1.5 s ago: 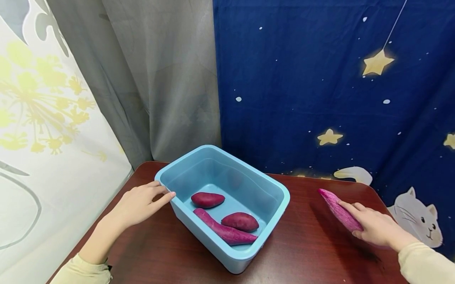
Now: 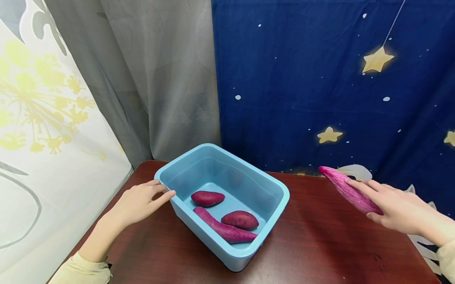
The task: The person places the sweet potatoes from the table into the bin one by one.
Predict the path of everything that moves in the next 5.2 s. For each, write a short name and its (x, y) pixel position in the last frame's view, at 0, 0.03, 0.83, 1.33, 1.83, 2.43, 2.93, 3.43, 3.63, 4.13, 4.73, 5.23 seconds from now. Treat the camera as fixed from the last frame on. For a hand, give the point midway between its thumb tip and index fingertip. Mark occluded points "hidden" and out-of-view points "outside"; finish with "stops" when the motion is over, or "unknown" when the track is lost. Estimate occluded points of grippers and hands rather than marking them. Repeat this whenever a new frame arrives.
long streaked purple sweet potato: (355, 196) (355, 196) (351, 176) (339, 164) (321, 156) (286, 153) (274, 154) (262, 154) (256, 153) (239, 156) (226, 167) (222, 175)
right hand: (353, 198) (353, 198) (352, 181) (343, 169) (325, 161) (292, 157) (279, 159) (266, 158) (259, 158) (242, 161) (225, 170) (215, 179)

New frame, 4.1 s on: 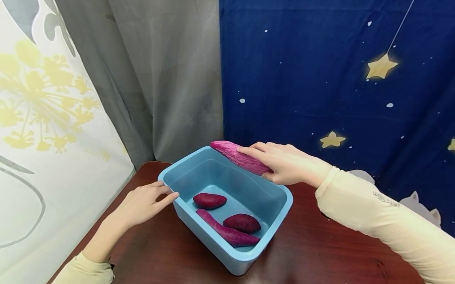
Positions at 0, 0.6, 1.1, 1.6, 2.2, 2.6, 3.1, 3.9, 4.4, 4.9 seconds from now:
long streaked purple sweet potato: (245, 159) (231, 169) (226, 177) (220, 183) (218, 192) (218, 199) (219, 206) (221, 209) (225, 211) (225, 211)
right hand: (247, 163) (230, 173) (220, 181) (212, 185) (208, 193) (207, 200) (208, 207) (209, 209) (210, 197) (215, 187)

